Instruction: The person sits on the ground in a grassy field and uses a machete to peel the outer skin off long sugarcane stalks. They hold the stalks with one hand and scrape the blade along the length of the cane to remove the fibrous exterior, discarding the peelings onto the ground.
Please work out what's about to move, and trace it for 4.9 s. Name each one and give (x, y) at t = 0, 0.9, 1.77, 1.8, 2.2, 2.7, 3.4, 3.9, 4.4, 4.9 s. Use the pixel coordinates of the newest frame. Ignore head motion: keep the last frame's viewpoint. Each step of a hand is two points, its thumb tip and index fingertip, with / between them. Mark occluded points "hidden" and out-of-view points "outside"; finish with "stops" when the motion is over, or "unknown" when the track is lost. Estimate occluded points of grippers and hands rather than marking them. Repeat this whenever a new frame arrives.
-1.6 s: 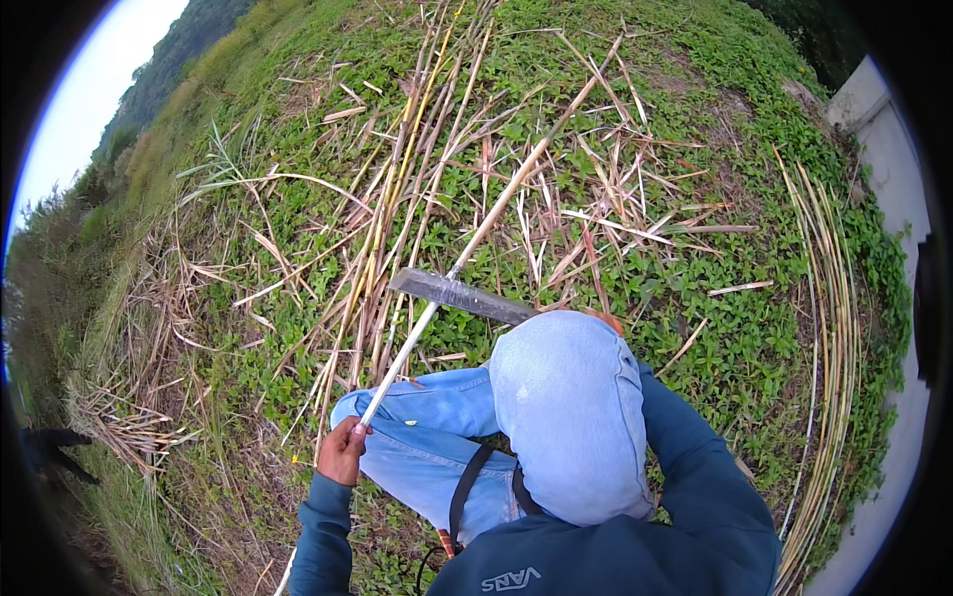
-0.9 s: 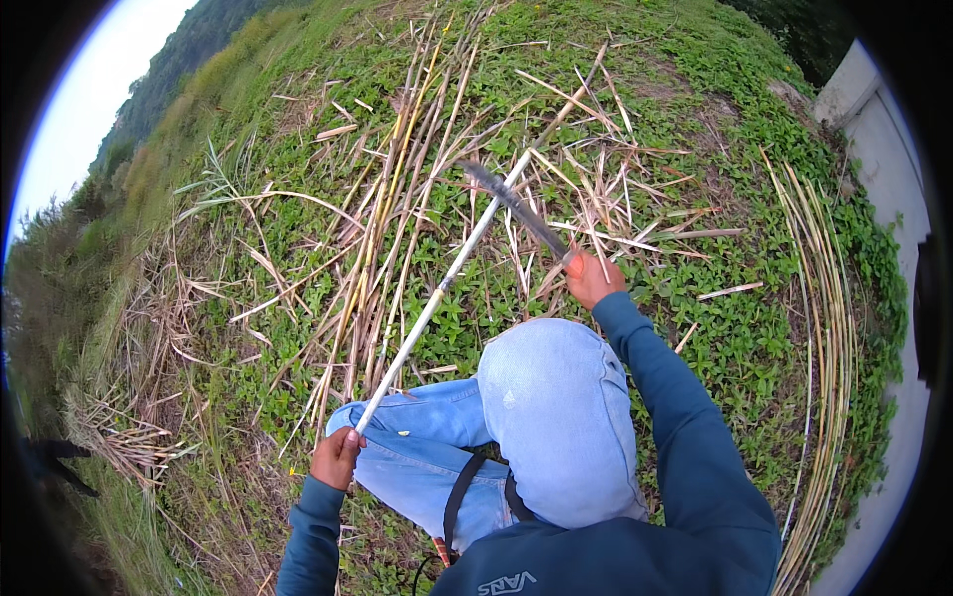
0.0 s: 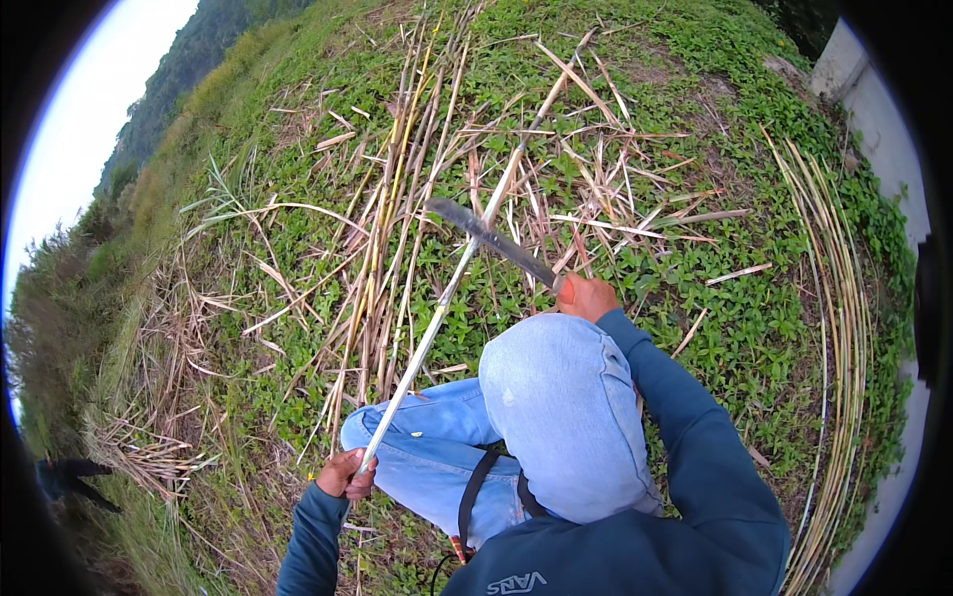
machete with orange handle: (517, 255) (558, 211) (536, 259) (531, 262) (548, 270) (539, 304) (591, 206) (598, 239) (569, 232) (563, 217)
long pale sugarcane stalk: (450, 295) (429, 272) (415, 319) (416, 323) (438, 328) (435, 321) (422, 309) (449, 295) (458, 306) (448, 313)
left hand: (358, 450)/(371, 465) (327, 407)/(331, 409) (371, 384)/(366, 393) (370, 391)/(365, 401) (357, 456)/(353, 467) (355, 451)/(356, 475) (342, 429)/(343, 448) (423, 331)/(417, 324) (431, 340)/(423, 336) (421, 346)/(417, 341)
right hand: (562, 300)/(570, 289) (589, 275)/(598, 267) (591, 305)/(603, 295) (591, 304)/(603, 294) (605, 284)/(612, 276) (596, 312)/(603, 300) (623, 266)/(631, 260) (617, 299)/(627, 295) (601, 272)/(608, 260) (605, 254)/(610, 247)

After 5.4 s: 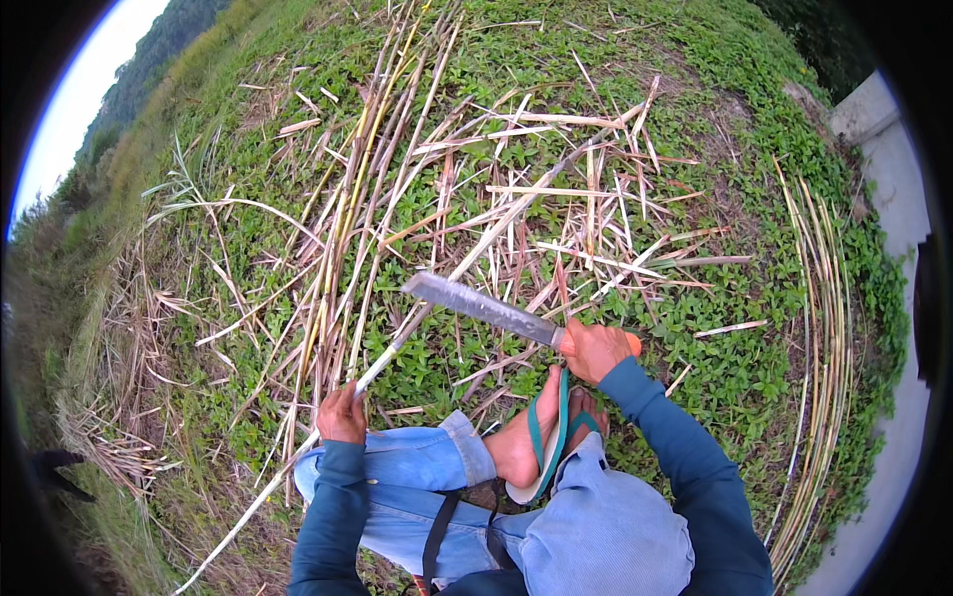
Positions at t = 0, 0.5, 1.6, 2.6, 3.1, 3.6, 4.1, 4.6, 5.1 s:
machete with orange handle: (517, 320) (572, 240) (571, 254) (526, 332) (548, 310) (592, 260) (595, 241) (618, 201) (622, 228)
long pale sugarcane stalk: (392, 352) (394, 350) (389, 355) (399, 377) (392, 372) (409, 333) (430, 315) (441, 317) (444, 329)
left hand: (356, 395)/(353, 381) (357, 397)/(351, 385) (351, 401)/(347, 391) (329, 437)/(339, 458) (321, 430)/(331, 463) (382, 344)/(378, 336) (376, 371)/(374, 363) (358, 400)/(356, 393) (361, 405)/(352, 415)
right hand: (575, 343)/(582, 330) (605, 297)/(615, 290) (591, 326)/(602, 317) (579, 350)/(586, 337) (592, 340)/(600, 327) (607, 323)/(617, 316) (618, 295)/(627, 284) (641, 268)/(651, 260) (645, 293)/(654, 289)

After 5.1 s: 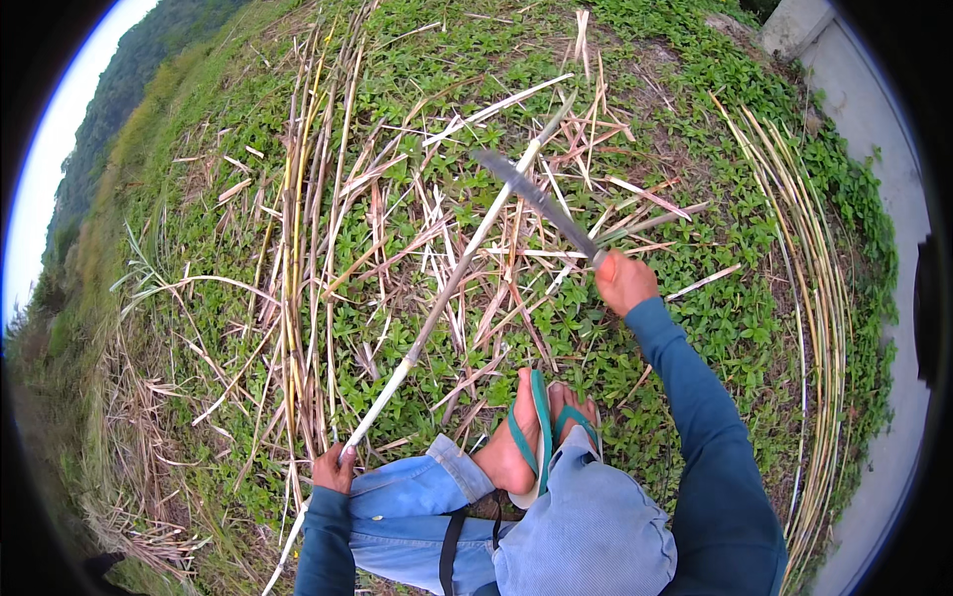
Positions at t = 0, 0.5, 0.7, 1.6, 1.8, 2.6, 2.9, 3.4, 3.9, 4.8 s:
machete with orange handle: (554, 213) (527, 232) (555, 214) (556, 169) (532, 219) (577, 147) (602, 226) (589, 197) hidden hidden
long pale sugarcane stalk: (411, 358) (403, 332) (406, 323) (391, 299) (385, 295) (384, 321) (287, 393) (284, 493) (290, 494) (274, 497)
left hand: (351, 450)/(347, 460) (353, 452)/(347, 465) (352, 456)/(345, 468) (320, 441)/(324, 465) (314, 438)/(318, 465) (318, 428)/(333, 462) (302, 362)/(302, 366) (261, 467)/(251, 466) (295, 486)/(287, 487) (270, 458)/(259, 439)
right hand: (599, 272)/(608, 264) (574, 280)/(580, 263) (593, 265)/(601, 251) (571, 238)/(583, 230) (575, 256)/(584, 245) (583, 217)/(592, 214) (615, 265)/(626, 255) (555, 276)/(568, 258) (532, 268)/(544, 251) (285, 364)/(289, 339)

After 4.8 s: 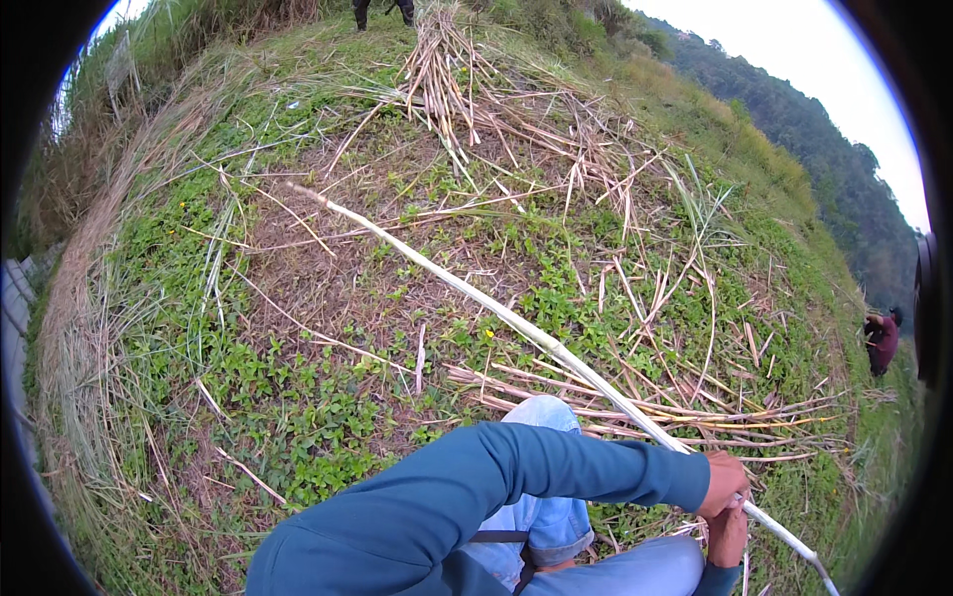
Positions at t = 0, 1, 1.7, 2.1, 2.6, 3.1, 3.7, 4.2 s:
long pale sugarcane stalk: (610, 393) (622, 372) (629, 418) (651, 413) (639, 408) (626, 405) (648, 396) (677, 370)
left hand: (726, 501)/(731, 491) (504, 318)/(499, 314) (668, 447)/(655, 436) (588, 392)/(586, 364) (465, 304)/(478, 295) (471, 332)/(489, 330) (496, 345)/(514, 344) (488, 351)/(492, 343)
right hand: (740, 504)/(732, 486) (815, 481)/(811, 480) (681, 462)/(697, 434) (706, 449)/(713, 444) (703, 449)/(716, 428) (580, 401)/(591, 385) (608, 387)/(623, 376) (627, 346)/(642, 348)

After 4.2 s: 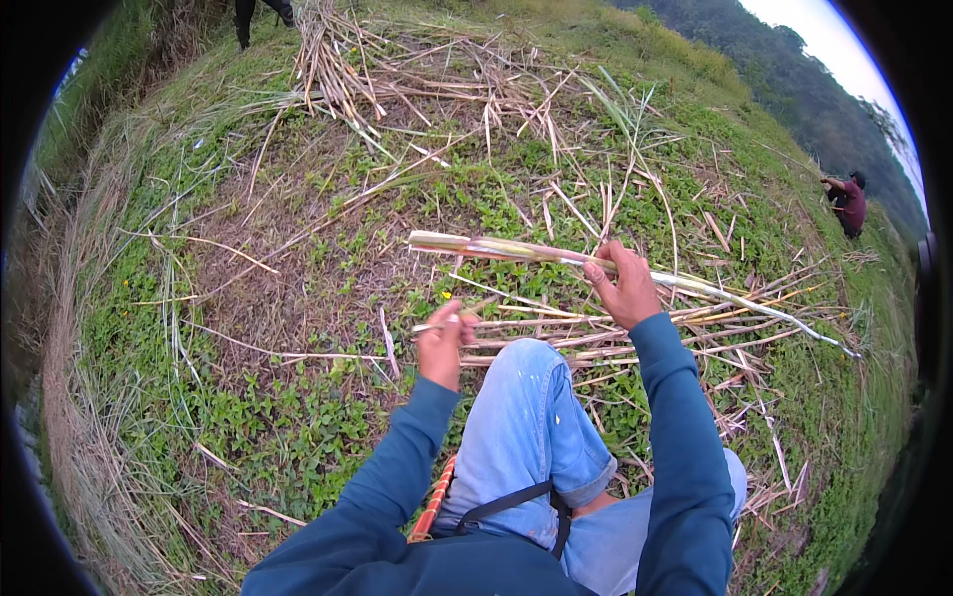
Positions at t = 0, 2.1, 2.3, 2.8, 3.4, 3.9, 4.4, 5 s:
long pale sugarcane stalk: (648, 276) (701, 360) (695, 365) (700, 355) (705, 361) (701, 327) (714, 345) (672, 354)
left hand: (450, 313)/(453, 304) (548, 363)/(552, 353) (552, 357)/(553, 346) (553, 323)/(552, 329) (554, 324)/(552, 339) (509, 284)/(512, 298) (519, 330)/(523, 328) (523, 346)/(528, 347)
right hand: (588, 266)/(605, 263) (603, 369)/(594, 374) (623, 377)/(621, 377) (622, 372)/(628, 366) (614, 365)/(597, 372) (708, 414)/(697, 416) (572, 347)/(574, 337) (591, 323)/(590, 325)

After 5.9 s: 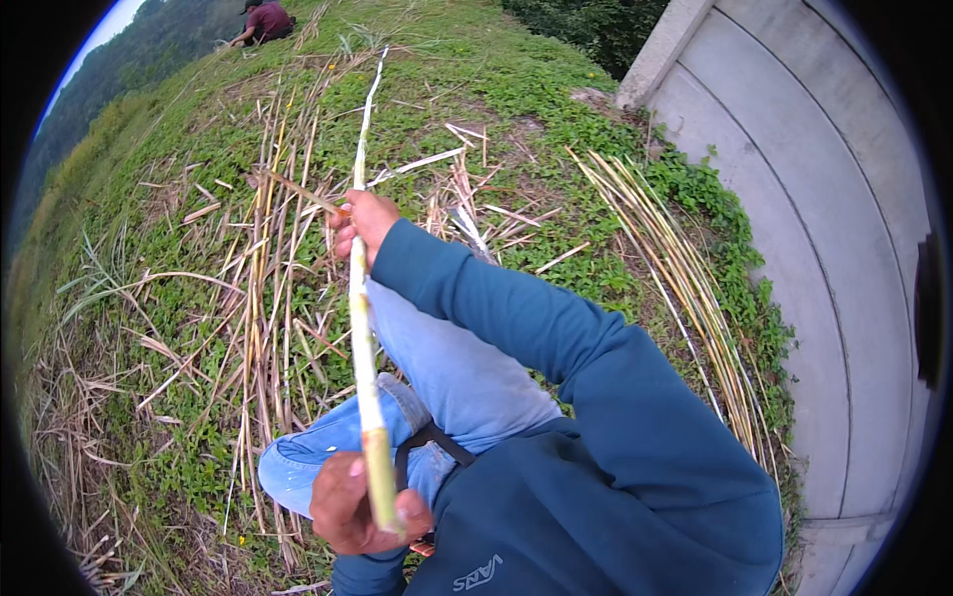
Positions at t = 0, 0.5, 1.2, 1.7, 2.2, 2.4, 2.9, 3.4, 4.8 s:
long pale sugarcane stalk: (359, 238) (587, 240) (565, 295) (611, 292) (602, 363) (599, 359) (672, 355) (731, 357) hidden
left hand: (412, 493)/(353, 466) (464, 336)/(460, 306) (318, 329)/(318, 324) (300, 379)/(305, 380) (318, 390)/(319, 392) (316, 390)/(317, 392) (323, 389)/(323, 394) (316, 390)/(316, 395) (268, 397)/(258, 394)
right hand: (351, 194)/(347, 208) (630, 319)/(636, 315) (609, 332)/(615, 332) (635, 349)/(645, 351) (643, 452)/(661, 437) (620, 433)/(640, 418) (686, 422)/(699, 419) (738, 412)/(753, 397) (490, 301)/(494, 284)

